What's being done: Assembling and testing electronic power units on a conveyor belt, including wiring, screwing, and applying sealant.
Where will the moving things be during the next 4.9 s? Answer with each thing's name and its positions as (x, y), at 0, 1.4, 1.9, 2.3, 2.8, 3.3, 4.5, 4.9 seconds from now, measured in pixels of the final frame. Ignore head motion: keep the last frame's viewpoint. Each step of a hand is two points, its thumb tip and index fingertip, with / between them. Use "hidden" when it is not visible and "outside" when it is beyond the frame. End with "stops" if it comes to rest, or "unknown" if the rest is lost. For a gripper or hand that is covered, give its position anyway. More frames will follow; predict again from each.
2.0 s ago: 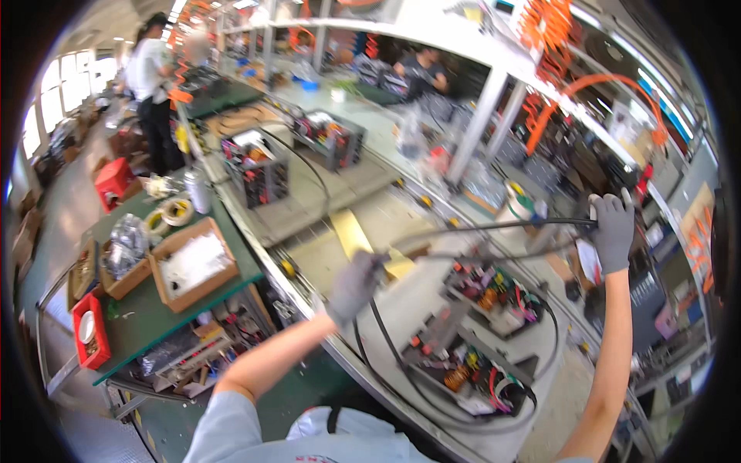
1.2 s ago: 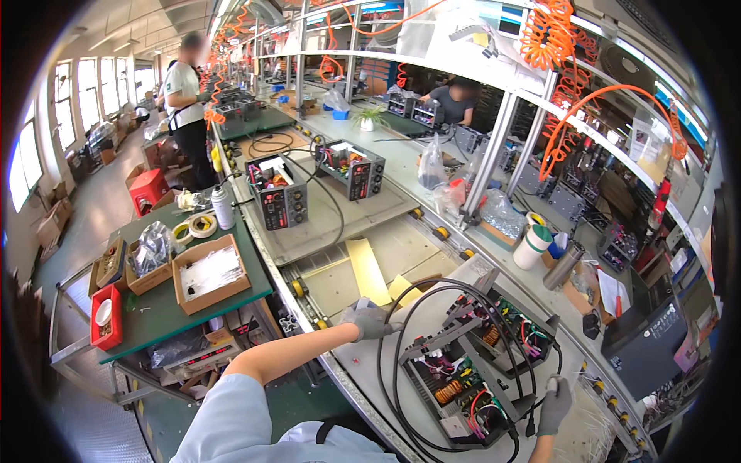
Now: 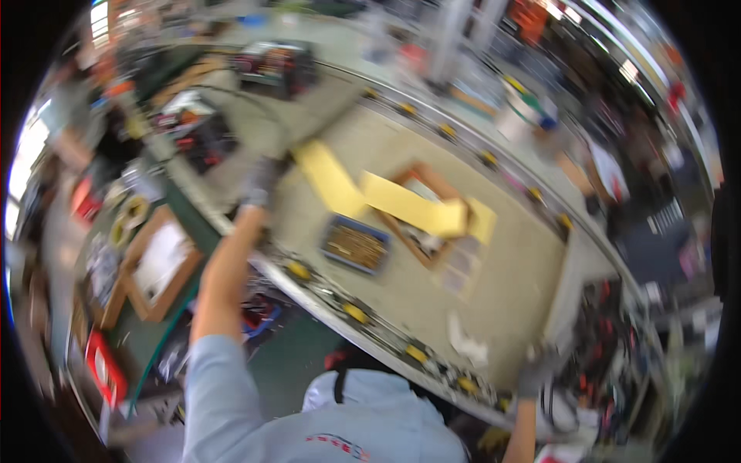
light grey pallet board: (585, 336) hidden hidden hidden hidden hidden hidden (601, 337)
open power unit with black panel: (596, 388) hidden hidden hidden hidden hidden hidden (611, 372)
open power unit with black panel: (602, 318) hidden hidden hidden hidden hidden hidden (622, 312)
worn olive-grey pallet board: (261, 127) (287, 127) (358, 171) (361, 193) (370, 195) (378, 211) (362, 205) (355, 200)
open grey power unit: (195, 130) (209, 133) (260, 165) (266, 191) (291, 185) (299, 193) (303, 206) (308, 213)
open grey power unit: (276, 69) (298, 65) (363, 90) (373, 105) (394, 111) (396, 113) (391, 106) (397, 112)
left hand: (277, 174)/(279, 170) (302, 189)/(287, 158) (362, 234)/(360, 216) (384, 264)/(382, 240) (422, 278)/(417, 250) (182, 196)/(180, 193) (212, 172)/(209, 162) (220, 179)/(221, 171)
right hand: (529, 353)/(537, 345) (530, 253)/(538, 240) (542, 357)/(551, 349) (533, 356)/(545, 337) (530, 334)/(547, 331) (501, 331)/(502, 325) (363, 325)/(352, 305) (387, 316)/(385, 298)

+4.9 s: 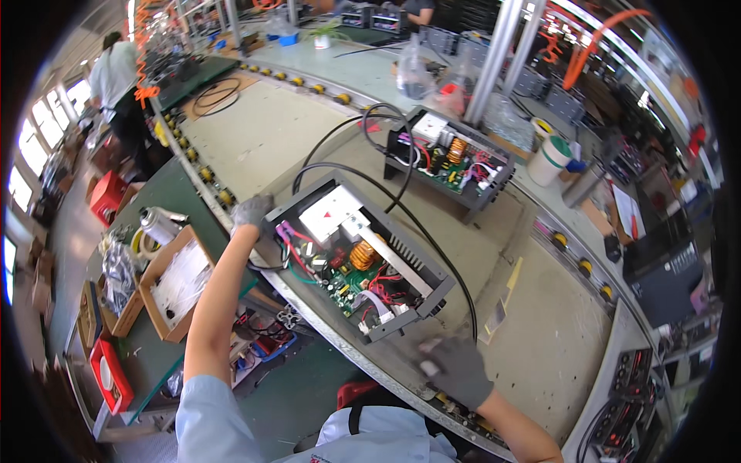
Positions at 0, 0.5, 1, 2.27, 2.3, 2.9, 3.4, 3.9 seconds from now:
worn olive-grey pallet board: (405, 249) (409, 249) (405, 231) (456, 260) stops
open grey power unit: (357, 257) (374, 282) (356, 258) (448, 329) (448, 329) (402, 243) (448, 206) (458, 202)
open grey power unit: (449, 162) (465, 181) (458, 172) (521, 216) (526, 218) (536, 281) (506, 301) (506, 301)
left hand: (265, 209)/(267, 201) (277, 227)/(279, 215) (274, 223)/(273, 211) (395, 364)/(360, 316) (405, 363)/(370, 316) (419, 196)/(420, 198) (504, 179)/(497, 175) (320, 223)/(334, 220)
right hand: (427, 367)/(426, 349) (510, 359)/(520, 347) (458, 367)/(482, 347) (565, 189)/(566, 179) (562, 189)/(563, 181) (566, 300)/(568, 315) (457, 394)/(478, 373) (480, 373)/(496, 340)

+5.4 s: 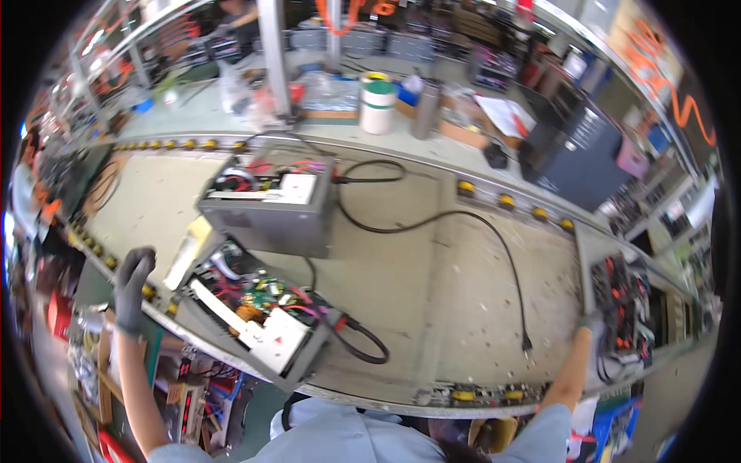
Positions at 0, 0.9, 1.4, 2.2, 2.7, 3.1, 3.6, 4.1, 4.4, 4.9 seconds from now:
light grey pallet board: (614, 313) (640, 292) (640, 292) (640, 292) hidden hidden hidden hidden hidden hidden
worn olive-grey pallet board: (336, 272) (331, 278) (386, 281) (386, 293) (343, 298) (346, 289) (361, 341) stops
open grey power unit: (272, 205) (272, 205) (355, 230) (386, 232) (390, 226) (399, 224) (401, 218) stops
open grey power unit: (257, 315) (299, 340) (371, 348) (381, 348) (395, 341) (406, 336) (384, 351) stops
yellow-backed sheet of silver labels: (199, 234) (195, 245) (198, 250) (198, 250) (198, 250) (201, 250) (242, 233) (316, 226) (343, 247) (336, 277)
left hand: (142, 269)/(147, 262) (201, 253)/(193, 249) (377, 260)/(380, 228) (387, 262)/(392, 236) (338, 334)/(341, 326) (206, 249)/(181, 246) (221, 256)/(219, 240) (324, 320)/(326, 335) (271, 286)/(252, 253) (322, 269)/(319, 213)
right hand: (579, 308)/(585, 300) (350, 305)/(343, 299) (411, 303)/(402, 294) (554, 278)/(553, 266) (466, 270)/(456, 263) (476, 268)/(468, 261) (395, 290)/(391, 250) (361, 276)/(362, 226) (378, 275)/(364, 256) (359, 233)/(374, 173)

